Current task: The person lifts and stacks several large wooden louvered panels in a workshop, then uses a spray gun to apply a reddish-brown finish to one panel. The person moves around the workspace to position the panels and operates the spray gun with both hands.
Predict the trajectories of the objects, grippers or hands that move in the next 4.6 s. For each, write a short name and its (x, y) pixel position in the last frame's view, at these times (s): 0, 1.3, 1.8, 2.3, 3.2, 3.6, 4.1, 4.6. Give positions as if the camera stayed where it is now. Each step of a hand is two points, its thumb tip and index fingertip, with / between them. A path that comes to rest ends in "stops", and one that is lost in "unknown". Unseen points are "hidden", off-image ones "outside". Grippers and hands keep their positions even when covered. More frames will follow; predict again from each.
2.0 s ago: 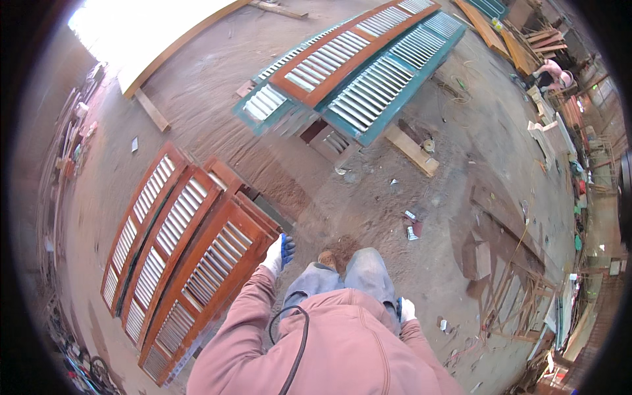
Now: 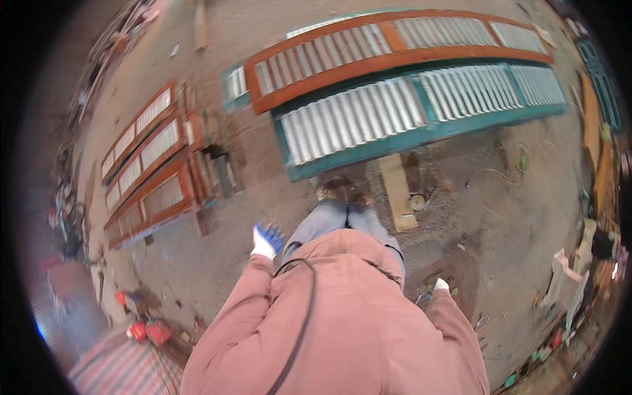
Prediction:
reddish-brown louvered wooden panel: (420, 35) (437, 32) (434, 41) (423, 37) (440, 72) (442, 82) (423, 145) (341, 221)
left hand: (255, 224)/(270, 223) (329, 100)/(344, 92) (326, 100)/(331, 93) (336, 85)/(337, 76) (391, 140)/(386, 130) (398, 167)/(388, 155) (381, 242)/(372, 226) (310, 308)/(318, 294)
right hand: (430, 270)/(428, 271) (494, 56)/(499, 56) (478, 22)/(485, 31) (478, 20)/(473, 23) (466, 35)/(466, 39) unknown

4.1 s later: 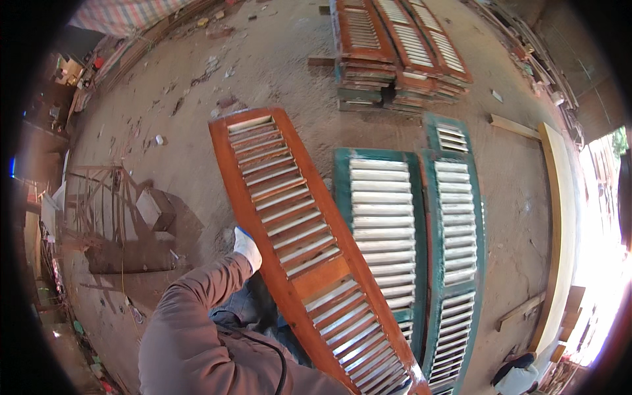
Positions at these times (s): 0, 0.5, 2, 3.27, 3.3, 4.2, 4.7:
reddish-brown louvered wooden panel: (331, 301) (287, 212) (324, 49) (338, 5) (339, 6) (333, 29) (340, 18)
left hand: (239, 225)/(258, 220) (196, 130)/(208, 143) outside outside outside outside outside/(329, 8)

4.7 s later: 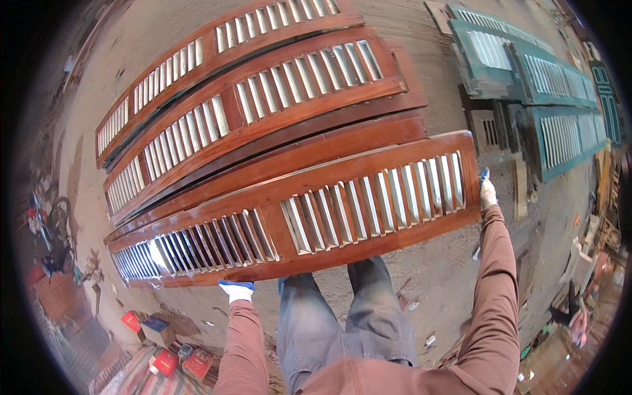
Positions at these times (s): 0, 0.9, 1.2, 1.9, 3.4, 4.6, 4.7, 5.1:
reddish-brown louvered wooden panel: (247, 237) (249, 233) (237, 241) (229, 251) stops
left hand: (218, 277)/(231, 263) (217, 277)/(231, 260) (223, 286)/(230, 265) (235, 310)/(251, 295) (175, 359)/(176, 359) (77, 258)/(80, 260) (75, 251)/(78, 252) (59, 201)/(63, 202)
right hand: (482, 169)/(479, 176) (482, 154)/(471, 156) (482, 162)/(489, 161) (413, 264)/(416, 270) (195, 274)/(199, 273) (97, 241)/(96, 245) (89, 230)/(88, 232) (96, 203)/(96, 200)

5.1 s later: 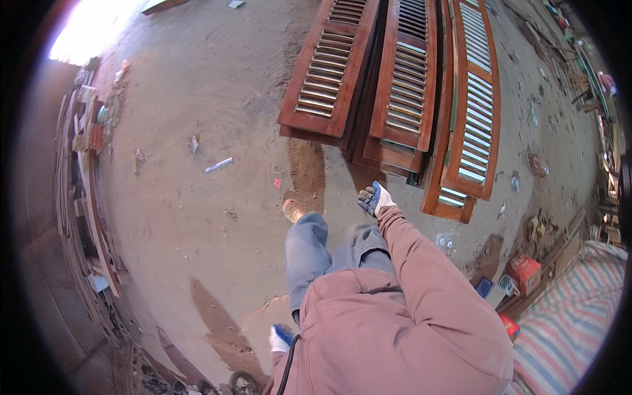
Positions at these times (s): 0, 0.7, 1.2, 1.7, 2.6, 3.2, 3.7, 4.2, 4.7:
reddish-brown louvered wooden panel: (412, 30) (414, 66) (415, 23) (413, 4) outside outside outside outside outside
left hand: (271, 321)/(278, 319) (212, 277)/(219, 283) (247, 217)/(251, 222) (283, 124)/(287, 130) (161, 45)/(163, 47) outside outside outside outside
right hand: (376, 180)/(366, 187) (404, 148)/(396, 149) (411, 149)/(402, 142) (414, 138)/(403, 138) (416, 137)/(404, 131) (367, 122)/(358, 120) (368, 53)/(356, 66) (362, 65)/(354, 72) (313, 142)/(311, 140)

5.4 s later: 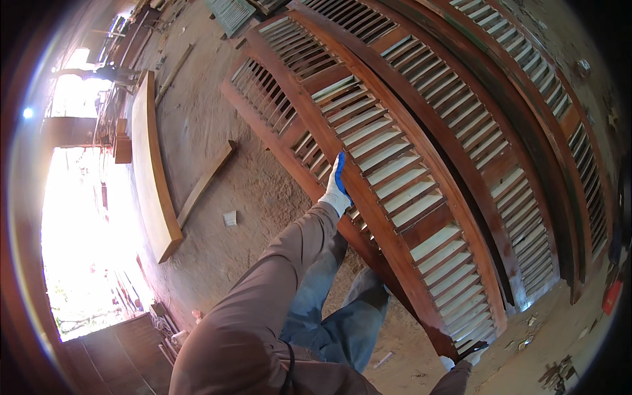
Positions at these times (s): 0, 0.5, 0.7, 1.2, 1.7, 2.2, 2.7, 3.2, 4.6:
reddish-brown louvered wooden panel: (380, 158) (387, 161) (397, 167) (408, 154) (409, 146) (315, 146) (325, 162) (338, 190) (340, 170)
reddish-brown louvered wooden panel: (318, 173) (327, 186) (336, 189) (351, 197) (346, 174) (338, 176) (331, 178) stops
left hand: (339, 152)/(350, 157) (305, 169)/(305, 170) (280, 180)/(295, 179) (301, 182)/(309, 177) (301, 155)/(312, 151) (300, 158)/(312, 154) (280, 164)/(293, 167) (283, 172)/(294, 179) (241, 221)/(243, 224)
right hand: (486, 345)/(482, 342) (499, 299)/(498, 309) (508, 235)/(518, 239) (389, 58)/(396, 66) (386, 51)/(389, 58) (328, 77)/(342, 74) (380, 273)/(391, 280) (371, 330)/(376, 321) (384, 307)/(385, 303)

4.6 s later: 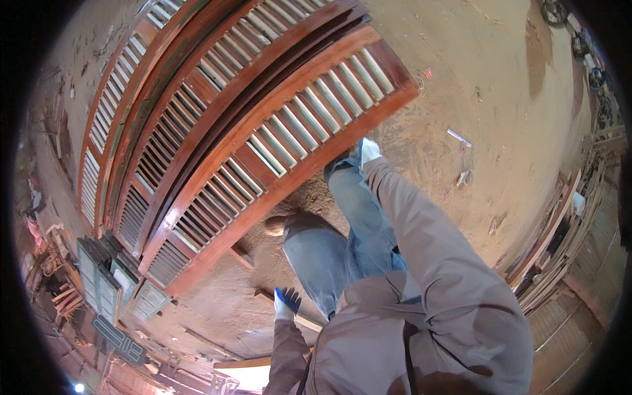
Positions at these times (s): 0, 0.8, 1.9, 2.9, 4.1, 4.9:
left hand: (271, 287)/(281, 285) (335, 335)/(341, 335) (421, 321)/(427, 318) (351, 329)/(354, 324) (264, 350)/(264, 348) (169, 329)/(171, 328)
right hand: (357, 143)/(354, 142) (456, 261)/(452, 266) (443, 219)/(448, 221) (381, 262)/(386, 259) (273, 291)/(277, 287) (171, 291)/(177, 287)

